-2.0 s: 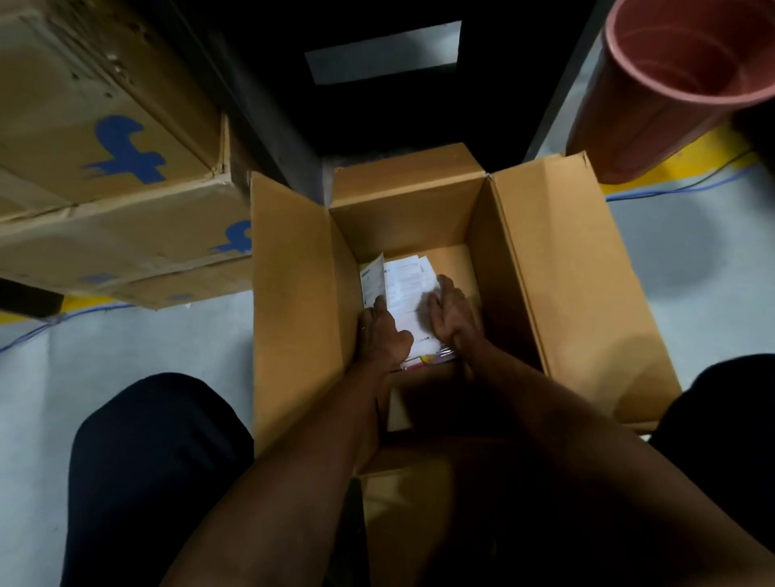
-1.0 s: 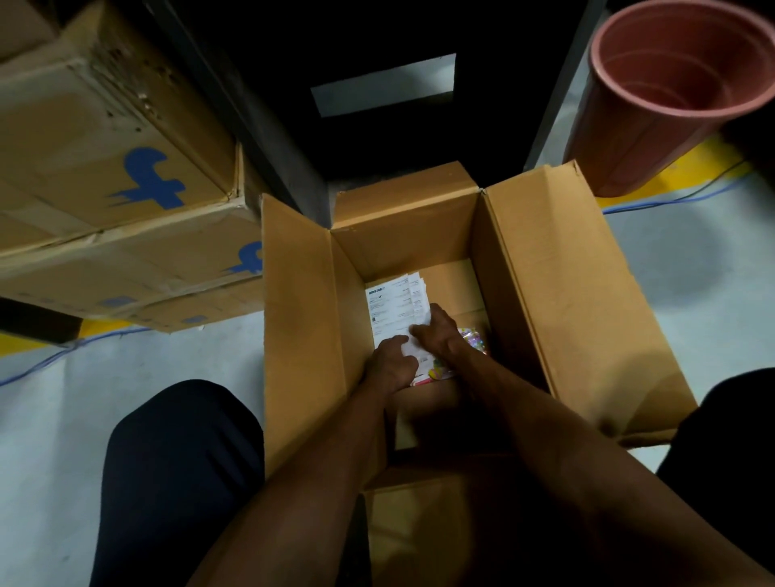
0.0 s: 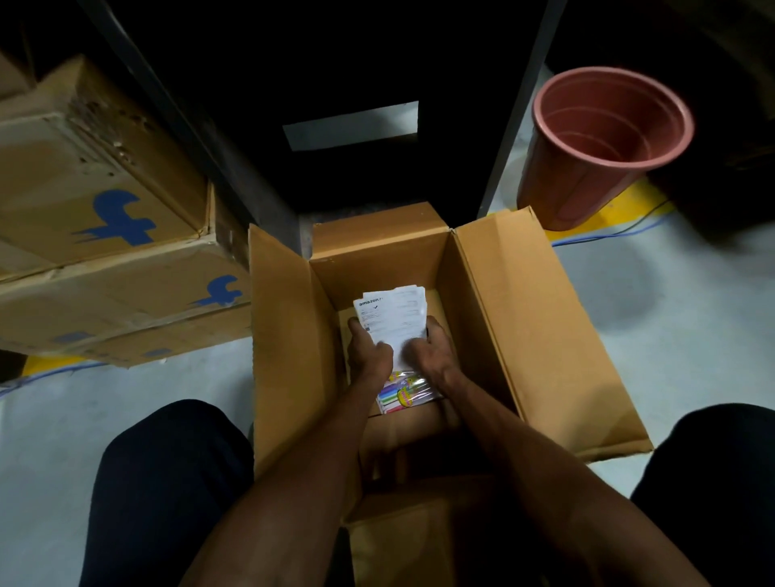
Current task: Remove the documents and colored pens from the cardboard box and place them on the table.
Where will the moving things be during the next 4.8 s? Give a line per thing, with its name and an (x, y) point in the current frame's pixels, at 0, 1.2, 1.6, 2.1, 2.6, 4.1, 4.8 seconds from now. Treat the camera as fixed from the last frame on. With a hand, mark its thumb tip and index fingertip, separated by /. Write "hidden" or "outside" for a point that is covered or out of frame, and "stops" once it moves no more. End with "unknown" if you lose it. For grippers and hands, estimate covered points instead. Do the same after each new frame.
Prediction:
stack of white printed documents: (395, 328) (393, 330) (393, 333) (431, 189) hidden hidden hidden
left hand: (380, 348)/(362, 323) (378, 349)/(383, 328) (370, 366)/(373, 327) (333, 259)/(351, 119) unknown
right hand: (413, 345)/(409, 325) (410, 344)/(404, 318) (427, 342)/(421, 312) (637, 114)/(519, 49) unknown

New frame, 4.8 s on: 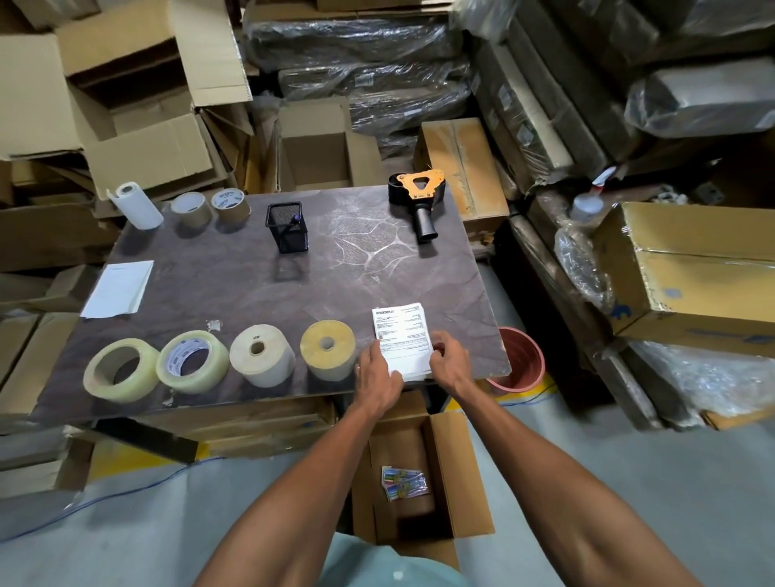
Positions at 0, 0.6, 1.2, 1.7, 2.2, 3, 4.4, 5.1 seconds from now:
pack of colored pens: (407, 489) (407, 489) (407, 489) (407, 489) (407, 489) (399, 493) (404, 479) (394, 469)
pack of colored pens: (401, 476) (401, 476) (401, 476) (401, 476) (401, 476) (398, 480) (411, 453) (413, 449)
left hand: (395, 374)/(380, 344) (396, 471)/(390, 452) (413, 543)/(406, 530) (410, 546)/(404, 539) (411, 516)/(403, 506) (404, 496)/(385, 495) (399, 488)/(406, 472) (397, 482)/(394, 467)
right hand: (439, 356)/(429, 341) (470, 445)/(458, 423) (484, 551)/(471, 527) (446, 526)/(444, 517) (417, 495)/(421, 489) (403, 483)/(403, 467) (411, 466)/(409, 457) (413, 461)/(410, 444)

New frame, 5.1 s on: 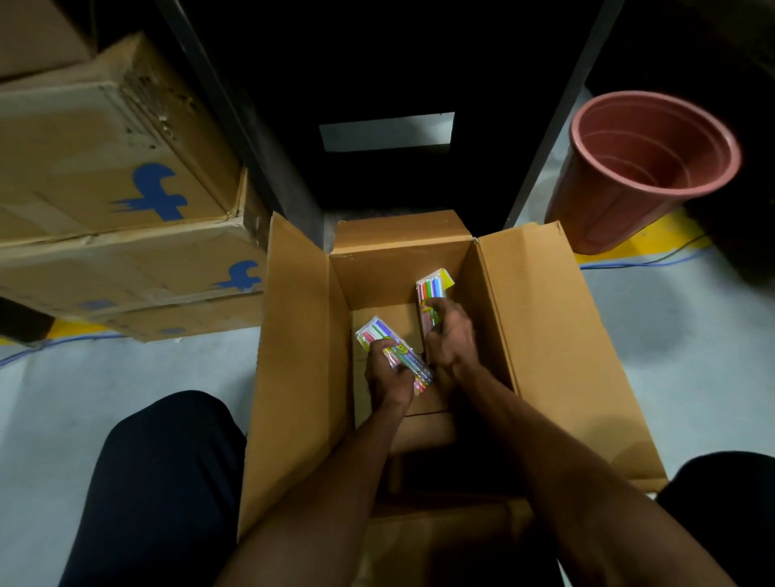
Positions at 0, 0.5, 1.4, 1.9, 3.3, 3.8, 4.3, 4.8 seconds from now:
pack of colored pens: (395, 355) (382, 353) hidden hidden outside outside outside outside
pack of colored pens: (435, 312) (458, 326) hidden hidden hidden hidden hidden hidden
left hand: (401, 377)/(396, 349) (377, 387)/(382, 345) unknown
right hand: (434, 335)/(430, 305) (444, 338)/(444, 330) unknown

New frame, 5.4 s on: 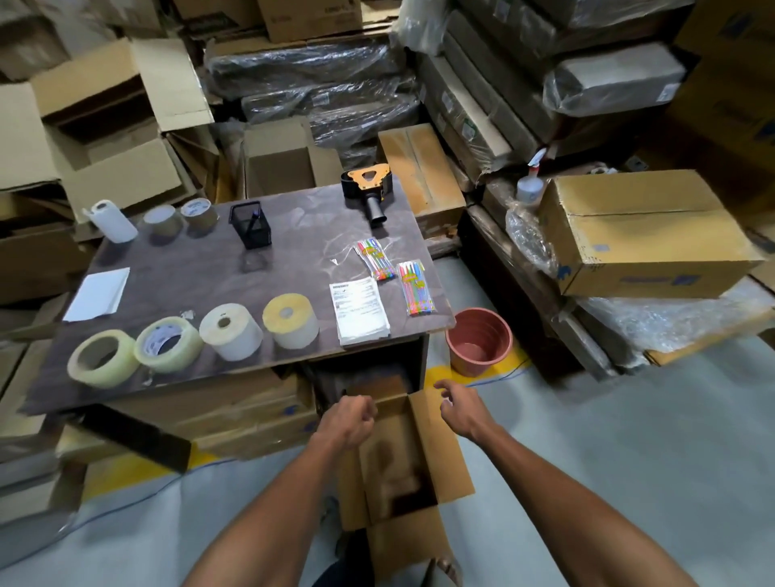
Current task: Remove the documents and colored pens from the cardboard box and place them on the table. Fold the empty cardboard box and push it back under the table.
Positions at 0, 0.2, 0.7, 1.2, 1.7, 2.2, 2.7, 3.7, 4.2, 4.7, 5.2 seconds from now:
left hand: (367, 422)/(376, 420) (368, 457)/(375, 455) (368, 504)/(367, 489) (383, 555)/(377, 540) (387, 561)/(373, 532) (386, 540)/(372, 520) (383, 533)/(364, 492) (381, 520)/(375, 491) (381, 493)/(371, 468) (374, 492)/(366, 469) (371, 494)/(369, 468)
right hand: (448, 410)/(437, 392) (447, 444)/(436, 425) (431, 497)/(425, 478) (432, 538)/(432, 522) (425, 553)/(434, 526) (424, 520)/(433, 511) (414, 510)/(421, 477) (412, 510)/(403, 503) (408, 455)/(412, 450) (390, 418)/(395, 394) (387, 402)/(401, 383)

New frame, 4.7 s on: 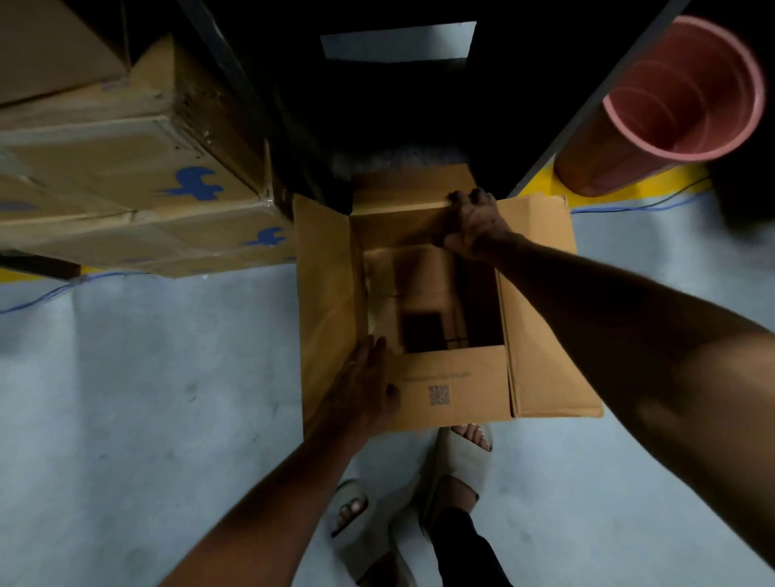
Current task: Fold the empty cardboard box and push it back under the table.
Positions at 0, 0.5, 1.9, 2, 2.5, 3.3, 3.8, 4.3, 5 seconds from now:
brown cardboard box: (430, 309) (428, 306) (462, 317) (468, 317) (478, 319) (451, 334) (444, 333) (455, 321) (443, 240)
left hand: (392, 380)/(378, 333) (385, 382)/(385, 332) (433, 372)/(393, 314) (441, 377)/(408, 322) (425, 412)/(416, 350) (404, 438)/(405, 369) (402, 431)/(396, 355) (413, 423)/(391, 351) (393, 352)/(389, 282)
right hand: (440, 241)/(459, 194) (443, 205)/(479, 170) (469, 311)/(480, 260) (474, 312)/(485, 265) (542, 333)/(567, 300) (462, 428)/(467, 372) (461, 428)/(468, 353) (481, 406)/(481, 349) (489, 328)/(479, 267)

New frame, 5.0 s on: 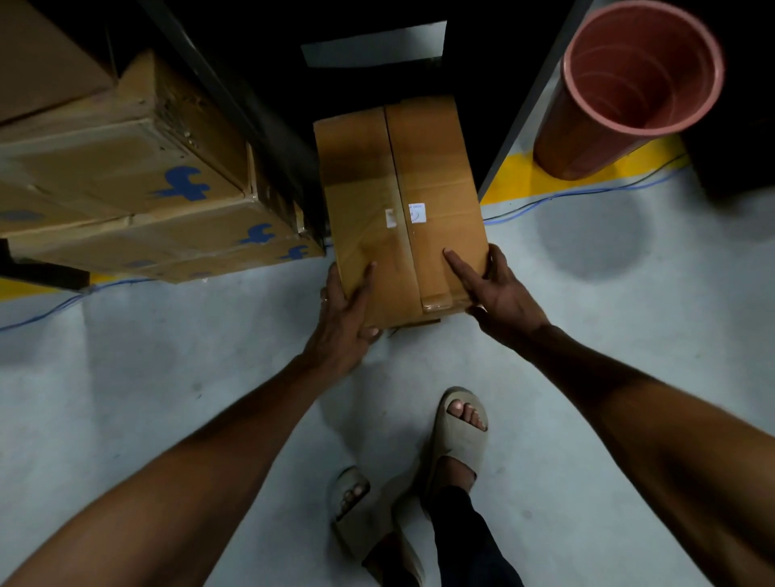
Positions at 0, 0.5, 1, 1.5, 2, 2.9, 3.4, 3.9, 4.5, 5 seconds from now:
brown cardboard box: (402, 214) (396, 197) (387, 160) (387, 160) (386, 151) (387, 177) stops
left hand: (379, 333)/(370, 266) (360, 296)/(378, 241) (380, 295)/(368, 231) (375, 274)/(365, 201) (375, 237)/(362, 172) (327, 270)/(333, 210) unknown
right hand: (470, 306)/(454, 248) (469, 265)/(447, 235) (426, 280)/(436, 231) (435, 273)/(430, 193) (422, 252)/(422, 164) (405, 259)/(386, 167) unknown

